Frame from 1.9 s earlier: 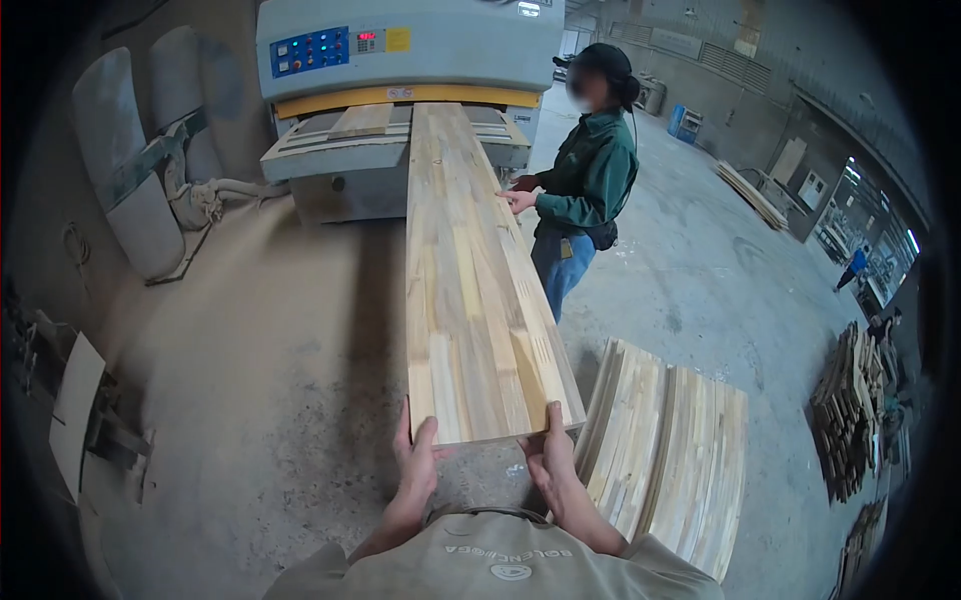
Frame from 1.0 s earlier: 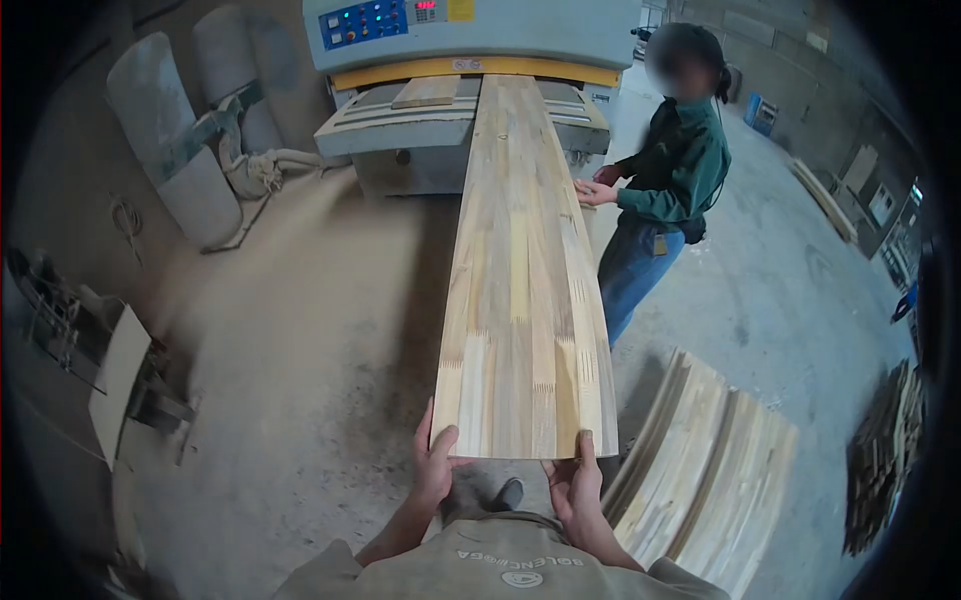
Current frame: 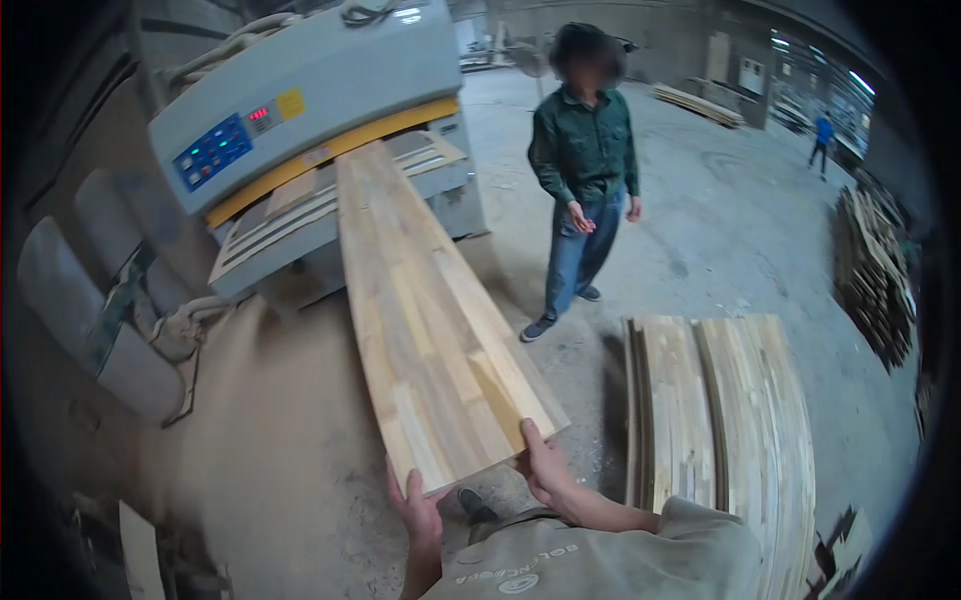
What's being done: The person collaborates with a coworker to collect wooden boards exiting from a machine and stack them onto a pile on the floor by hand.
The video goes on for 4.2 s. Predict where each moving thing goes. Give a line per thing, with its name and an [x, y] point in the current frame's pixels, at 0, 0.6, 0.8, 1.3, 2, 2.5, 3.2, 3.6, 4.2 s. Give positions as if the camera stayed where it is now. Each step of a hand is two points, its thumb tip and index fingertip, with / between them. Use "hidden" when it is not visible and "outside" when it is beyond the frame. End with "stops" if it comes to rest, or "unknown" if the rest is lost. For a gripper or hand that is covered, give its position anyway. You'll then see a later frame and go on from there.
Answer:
long laminated wooden board: [420, 307] [464, 299] [465, 292] [445, 292] [433, 275] [435, 268] [419, 255] [414, 249] [418, 244]
left hand: [414, 475]/[393, 458] [425, 460]/[392, 433] [423, 445]/[398, 421] [426, 433]/[405, 410] [429, 424]/[411, 402] [419, 405]/[405, 385] [410, 383]/[395, 363] [406, 370]/[393, 351] [401, 356]/[386, 337]
right hand: [527, 424]/[516, 438] [521, 407]/[503, 421] [524, 395]/[507, 407] [508, 385]/[498, 392] [492, 373]/[482, 380] [477, 384]/[473, 392] [485, 408]/[481, 415] [494, 414]/[492, 422] [491, 422]/[491, 428]

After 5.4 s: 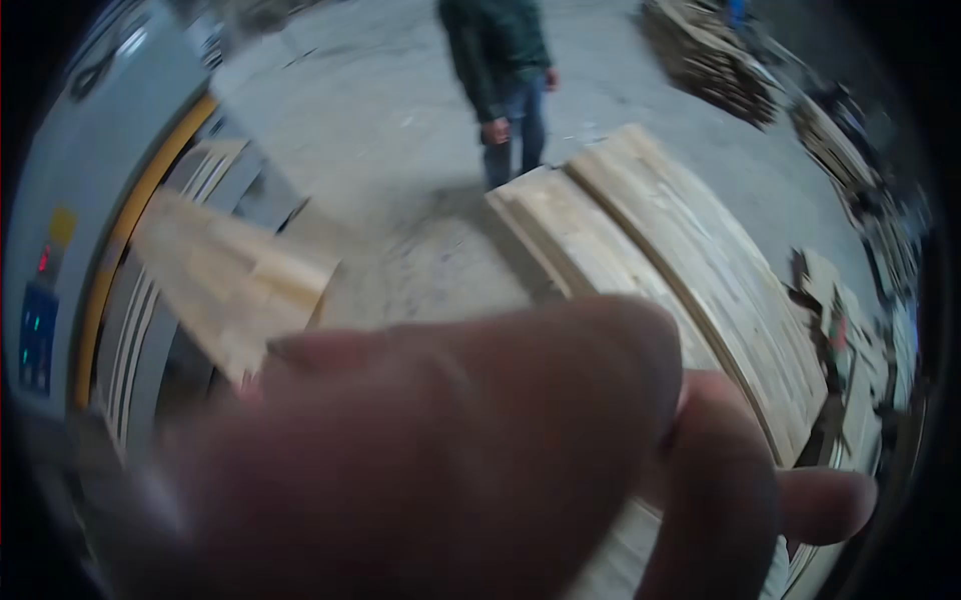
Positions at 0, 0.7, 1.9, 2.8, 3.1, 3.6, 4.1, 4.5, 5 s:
long laminated wooden board: [222, 277] [266, 263] [193, 246] stops
long wooden board with yellow stripe: [691, 262] [691, 262] [691, 262] [691, 262] [765, 396] [777, 411] [799, 432] [809, 465] [803, 504]
left hand: [277, 387]/[252, 383] [273, 367]/[246, 361] [463, 435]/[434, 431] [762, 465]/[753, 465] [774, 448]/[764, 449] [783, 444]/[778, 442] [801, 482]/[791, 478] [793, 514]/[788, 505] [778, 557]/[775, 544]
right hand: outside [484, 333]/[483, 340] [667, 478]/[663, 478] [795, 483]/[792, 489] [803, 461]/[798, 469] [798, 453]/[791, 459] [818, 480]/[806, 482] [821, 511]/[810, 510] [808, 526]/[795, 523]

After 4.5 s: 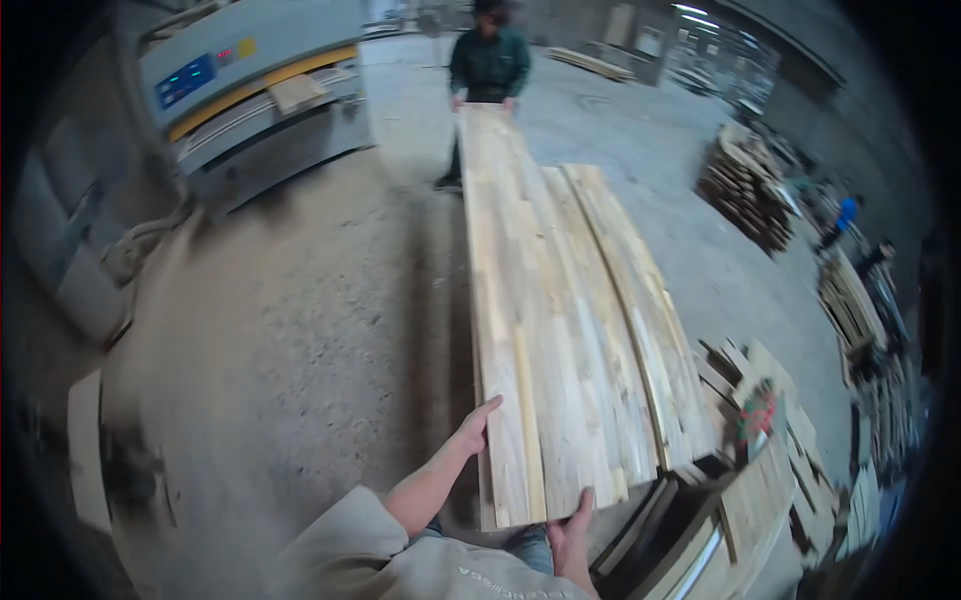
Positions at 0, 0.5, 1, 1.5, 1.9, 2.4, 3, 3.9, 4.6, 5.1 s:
long wooden board with yellow stripe: [522, 300] [477, 310] [392, 282] [370, 298] [341, 328] [293, 338] [221, 325] [182, 247] [195, 231] [214, 205]
left hand: [501, 399]/[511, 402] [441, 438]/[461, 437] [376, 438]/[397, 435] [371, 496]/[382, 491] [353, 526]/[366, 521] [321, 527]/[340, 522] [246, 483]/[266, 480] [181, 341]/[195, 344] [183, 306]/[199, 312] [204, 281]/[217, 288]
right hand: [591, 491]/[571, 480] [534, 461]/[520, 455] [481, 469]/[455, 459] [480, 496]/[460, 496] [482, 511]/[468, 510] [460, 513]/[448, 514] [355, 477]/[355, 477] [248, 325]/[248, 334] [245, 297]/[252, 310] [252, 234]/[268, 254]

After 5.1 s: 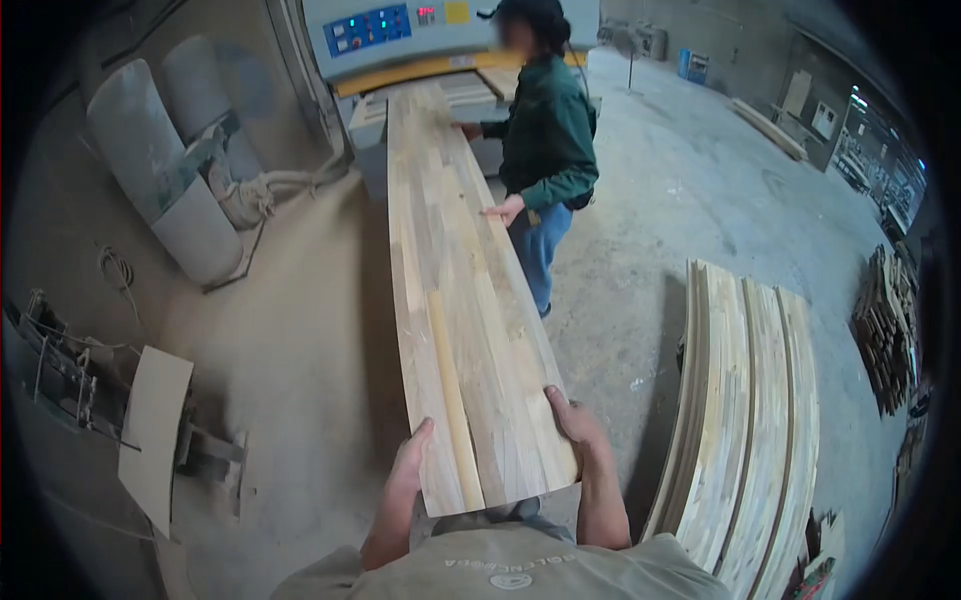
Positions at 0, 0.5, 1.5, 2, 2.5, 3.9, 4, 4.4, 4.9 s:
long wooden board with yellow stripe: [458, 277] [458, 291] [476, 278] [492, 241] [471, 228] [452, 189] [452, 190] [457, 197] [454, 177]
left hand: [429, 423]/[444, 425] [432, 460]/[446, 461] [432, 419]/[452, 422] [454, 358]/[469, 359] [418, 334]/[442, 334] [399, 316]/[419, 304] [397, 314]/[416, 302] [397, 297]/[411, 286] [417, 291]/[392, 271]
right hand: [551, 389]/[555, 411] [561, 428]/[559, 443] [604, 406]/[574, 414] [618, 411]/[605, 394] [588, 387]/[576, 375] [543, 315]/[536, 309] [540, 310]/[532, 305] [536, 286]/[529, 280] [528, 260]/[522, 255]

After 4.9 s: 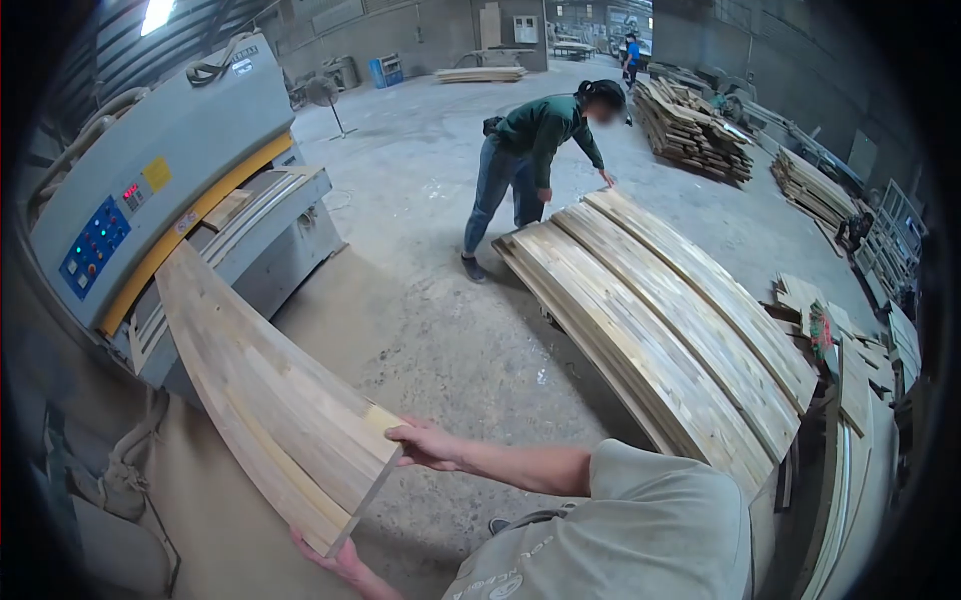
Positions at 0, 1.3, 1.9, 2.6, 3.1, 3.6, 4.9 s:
long wooden board with yellow stripe: [252, 387] [246, 374] [240, 370] [239, 359] [232, 327] stops
long wooden board with dark knot: [718, 285] [718, 285] [718, 285] [718, 285] [718, 285] [718, 285] [787, 372]
left hand: [327, 526]/[291, 526] [288, 501]/[268, 494] [264, 491]/[246, 490] [282, 466]/[242, 466] [482, 509]/[442, 506] [728, 468]/[709, 463] [795, 416]/[792, 415]
right hand: [388, 432]/[376, 424] [353, 410]/[348, 405] [338, 396]/[333, 393] [533, 500]/[542, 487] [723, 552]/[720, 554] [746, 544]/[745, 544] [817, 409]/[804, 414]

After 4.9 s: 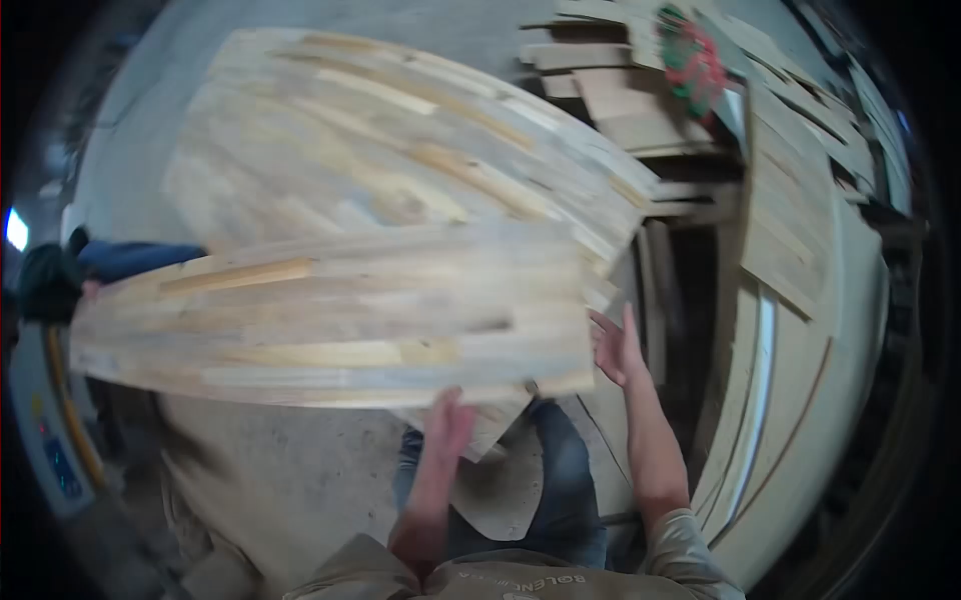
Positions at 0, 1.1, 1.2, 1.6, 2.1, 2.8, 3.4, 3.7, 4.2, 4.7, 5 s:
long wooden board with dark knot: [338, 318] [182, 393] [183, 392] [171, 376] [145, 352] [119, 361] [113, 374] stops
left hand: [454, 390]/[460, 374] [267, 557]/[275, 537] [268, 547]/[276, 530] [239, 511]/[247, 488] [158, 456]/[165, 438] [134, 462]/[137, 444] [131, 469]/[131, 456] [135, 466]/[135, 455] [123, 455]/[124, 444] unknown
right hand: [626, 306]/[584, 311] [342, 567]/[336, 531] [332, 560]/[332, 523] [277, 487]/[288, 451] [157, 394]/[172, 381] [109, 417]/[121, 408] [106, 421]/[120, 413] [108, 416]/[124, 413] [100, 406]/[114, 406] [103, 414]/[117, 415] [103, 416]/[117, 416]

